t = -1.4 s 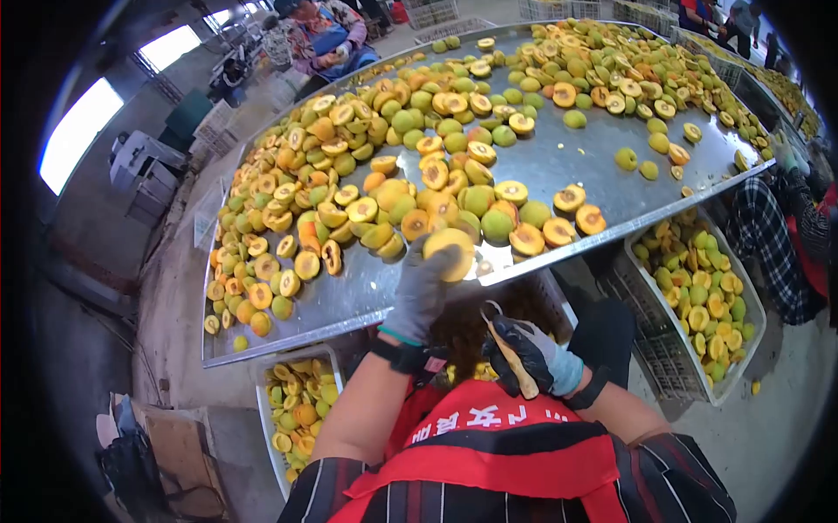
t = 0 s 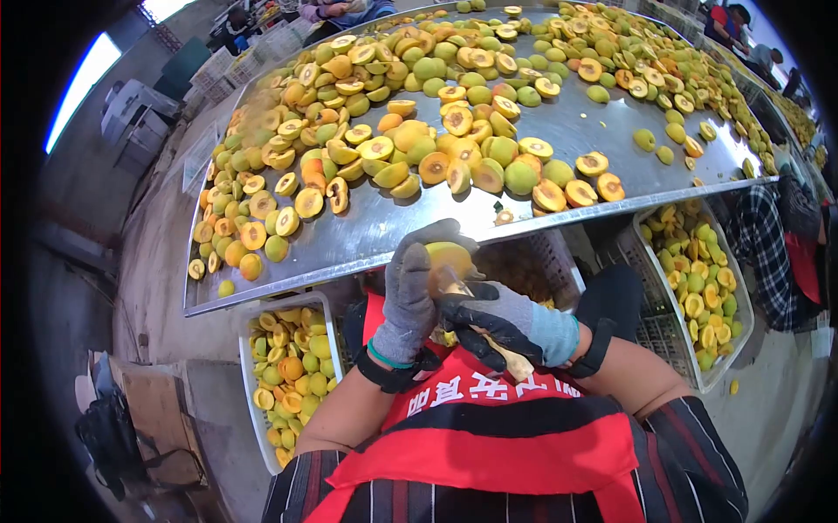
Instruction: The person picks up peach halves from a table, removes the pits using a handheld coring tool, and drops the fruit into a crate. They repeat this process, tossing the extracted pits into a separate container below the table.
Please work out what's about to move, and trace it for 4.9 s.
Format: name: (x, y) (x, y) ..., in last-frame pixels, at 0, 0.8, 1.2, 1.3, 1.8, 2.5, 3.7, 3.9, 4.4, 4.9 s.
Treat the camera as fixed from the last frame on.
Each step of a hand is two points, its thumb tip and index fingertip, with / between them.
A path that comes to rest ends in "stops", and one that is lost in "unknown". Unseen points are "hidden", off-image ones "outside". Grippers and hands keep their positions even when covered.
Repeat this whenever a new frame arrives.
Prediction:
wooden-handled coring tool: (490, 340) (479, 303) (498, 307) (502, 302) (506, 311) (532, 306) (487, 214) stops
yellow peach half: (448, 265) (444, 247) (374, 262) (327, 300) hidden hidden hidden hidden hidden hidden
yellow-green peach half: (406, 187) (406, 187) (406, 187) (406, 187) (406, 187) (403, 205) (395, 219) stops
left hand: (421, 245)/(447, 229) (413, 232)/(436, 211) (326, 250)/(372, 231) (295, 288)/(329, 272) (394, 217)/(381, 196) (406, 209)/(398, 197) (416, 221)/(393, 196) (416, 218)/(391, 192) (415, 221)/(394, 196) (416, 221)/(395, 200)
right hand: (450, 315)/(448, 323) (463, 270)/(458, 303) (480, 298)/(487, 312) (489, 301)/(493, 305) (501, 299)/(501, 317) (515, 299)/(513, 291) (465, 185)/(463, 190) (474, 186)/(468, 190) stops

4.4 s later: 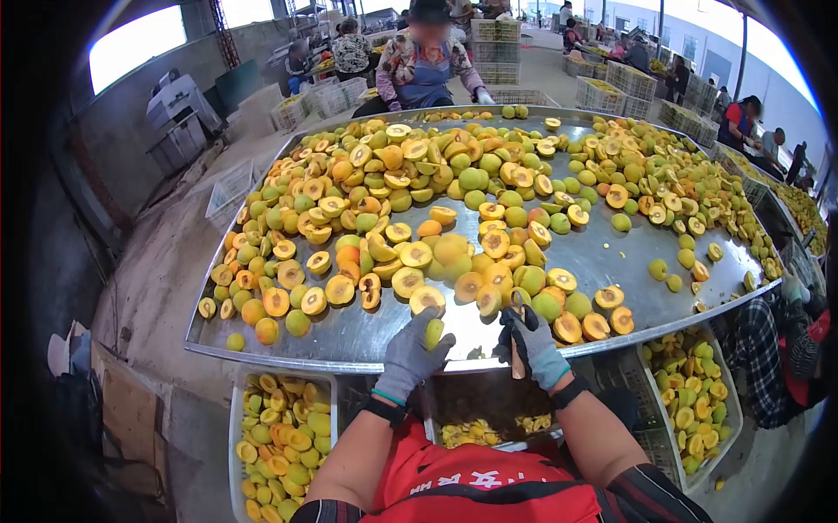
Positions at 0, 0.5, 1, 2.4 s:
wooden-handled coring tool: (517, 343) (519, 345) (518, 342) (497, 428)
yellow-green peach half: (433, 333) (431, 333) (431, 335) (468, 387)
left hand: (448, 339)/(431, 311) (449, 339)/(431, 315) (451, 340)/(432, 315) (448, 372)/(474, 358)
right hand: (508, 315)/(504, 319) (506, 314)/(505, 320) (507, 314)/(506, 321) (477, 409)/(481, 391)

